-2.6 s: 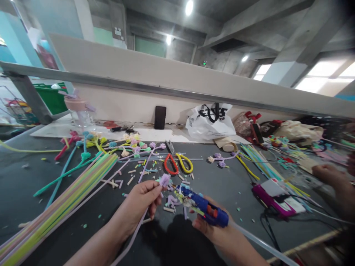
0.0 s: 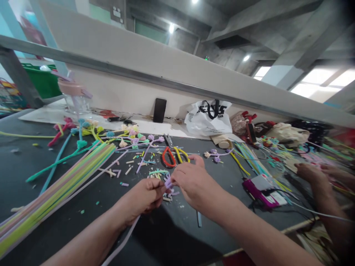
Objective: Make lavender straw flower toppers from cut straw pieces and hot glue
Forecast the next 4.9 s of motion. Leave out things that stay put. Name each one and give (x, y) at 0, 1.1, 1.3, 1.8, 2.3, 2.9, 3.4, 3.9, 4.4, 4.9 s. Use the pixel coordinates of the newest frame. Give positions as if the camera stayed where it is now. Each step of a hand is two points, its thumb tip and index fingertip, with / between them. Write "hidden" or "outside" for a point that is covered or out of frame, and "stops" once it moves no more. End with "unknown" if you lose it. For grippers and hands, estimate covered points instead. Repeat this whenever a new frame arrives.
lavender straw flower with long stem: (168, 183) (167, 183) (167, 182) (158, 167) (154, 165) (161, 161) (166, 148) (153, 154) (148, 154) (158, 165)
left hand: (173, 185)/(163, 196) (169, 185)/(162, 198) (170, 184)/(163, 197) (154, 172)/(158, 184) (149, 171)/(155, 184) (160, 172)/(160, 174) (150, 157)/(148, 154) (152, 163)/(155, 164) (150, 161)/(147, 169) (161, 169)/(154, 172)
right hand: (181, 182)/(174, 185) (171, 180)/(168, 180) (171, 179)/(167, 180) (169, 175)/(155, 149) (161, 179)/(147, 156) (160, 171)/(157, 168) (166, 154)/(168, 159) (150, 162)/(158, 166) (162, 157)/(165, 145) (159, 161)/(159, 161)

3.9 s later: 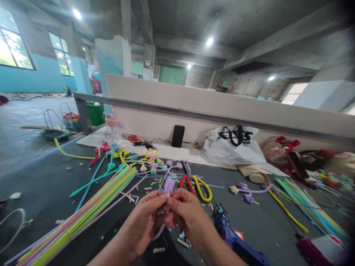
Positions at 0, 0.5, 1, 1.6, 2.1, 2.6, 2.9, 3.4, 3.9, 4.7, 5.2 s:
lavender straw flower with long stem: (169, 187) (165, 187) (174, 200) (174, 201) (174, 204) (175, 207) (174, 209) (177, 203) (160, 213) (165, 226) (163, 223)
blue hot glue gun: (232, 236) (232, 236) (232, 236) (232, 236) (232, 236) (232, 236) (232, 236) (232, 236) (232, 236) (227, 233) (253, 234)
left hand: (168, 196)/(171, 198) (166, 194)/(163, 203) (177, 205)/(169, 208) (172, 209)/(173, 200) (172, 208)/(175, 207) (172, 212)/(172, 208) (173, 206)/(172, 215) (179, 205)/(171, 216) (160, 228)/(157, 231) (170, 238)/(163, 246) (165, 234)/(167, 233)
right hand: (166, 196)/(174, 201) (178, 191)/(181, 177) (175, 196)/(175, 195) (174, 195)/(175, 194) (171, 194)/(175, 198) (173, 194)/(176, 200) (171, 197)/(175, 202) (197, 175)/(190, 175) (221, 197)/(217, 188) (244, 256)/(231, 229) (241, 243)/(238, 228)

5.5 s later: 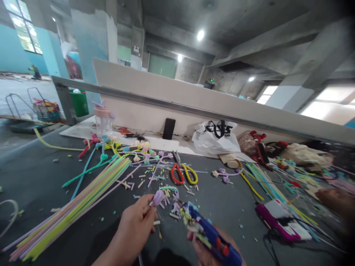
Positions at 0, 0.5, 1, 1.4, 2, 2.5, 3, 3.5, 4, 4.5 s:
lavender straw flower with long stem: (158, 199) (162, 201) (163, 203) (164, 204) (160, 203) (160, 203) (168, 211) (169, 217) (174, 223) (173, 227)
blue hot glue gun: (215, 213) (190, 238) (187, 239) (188, 239) (200, 236) (219, 204) (222, 207) stops
short lavender straw piece: hidden hidden hidden hidden hidden (199, 218) (195, 213) (192, 207) (181, 222) hidden
left hand: (154, 207)/(158, 199) (152, 211)/(158, 202) (153, 214)/(160, 203) (153, 217)/(161, 205) (151, 211)/(158, 205) (166, 211)/(163, 212) (169, 219)/(170, 215) (170, 225)/(168, 226) (163, 236)/(172, 238) (163, 236)/(173, 241)

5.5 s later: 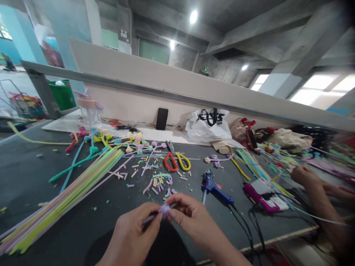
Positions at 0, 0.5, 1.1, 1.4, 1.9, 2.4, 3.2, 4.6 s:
lavender straw flower with long stem: (164, 211) (164, 194) (167, 157) (167, 162) (166, 163) (167, 166) (170, 167) (167, 171)
left hand: (162, 215)/(167, 212) (164, 196)/(168, 196) (167, 158)/(163, 165) (167, 163)/(161, 166) (164, 166)/(166, 164) (164, 169)/(168, 167) (165, 171)/(169, 174) (169, 173)/(169, 172)
right hand: (167, 212)/(166, 206) (165, 193)/(167, 190) (169, 162)/(163, 159) (168, 165)/(163, 164) (166, 168)/(161, 166) (168, 166)/(165, 165) (169, 165)/(169, 169) (167, 167)/(169, 169)

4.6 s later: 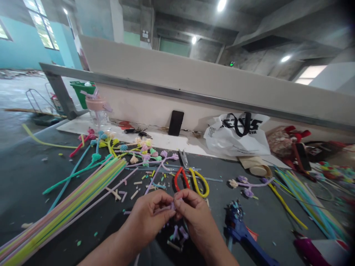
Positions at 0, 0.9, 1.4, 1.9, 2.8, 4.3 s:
lavender straw flower with long stem: (173, 206) (168, 209) (167, 221) (172, 223) (173, 217) (169, 205)
left hand: (175, 210)/(176, 208) (165, 208)/(168, 215) (172, 210)/(169, 228) (175, 226)/(165, 235) (172, 220)/(168, 230) (166, 206)/(159, 215)
right hand: (173, 201)/(176, 201) (170, 209)/(176, 206) (173, 222)/(176, 221) (173, 225)/(172, 220) (170, 222)/(172, 218) (177, 202)/(177, 195)

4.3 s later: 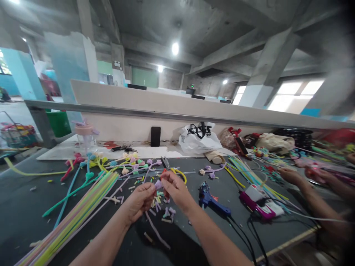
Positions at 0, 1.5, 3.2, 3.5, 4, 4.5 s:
lavender straw flower with long stem: (158, 185) (166, 194) (148, 182) (149, 182) (148, 184) (153, 183)
red and yellow handled scissors: (172, 172) (172, 172) (172, 172) (172, 172) (168, 175) (182, 172)
left hand: (156, 186)/(153, 196) (165, 197)/(166, 207) (150, 184)/(148, 192) (150, 186)/(148, 193) (147, 188)/(145, 196) (151, 186)/(149, 196)
right hand: (162, 181)/(162, 179) (163, 193)/(165, 192) (226, 210)/(223, 208) (224, 208)/(217, 196) (168, 179)/(171, 171) (173, 170)/(176, 168)

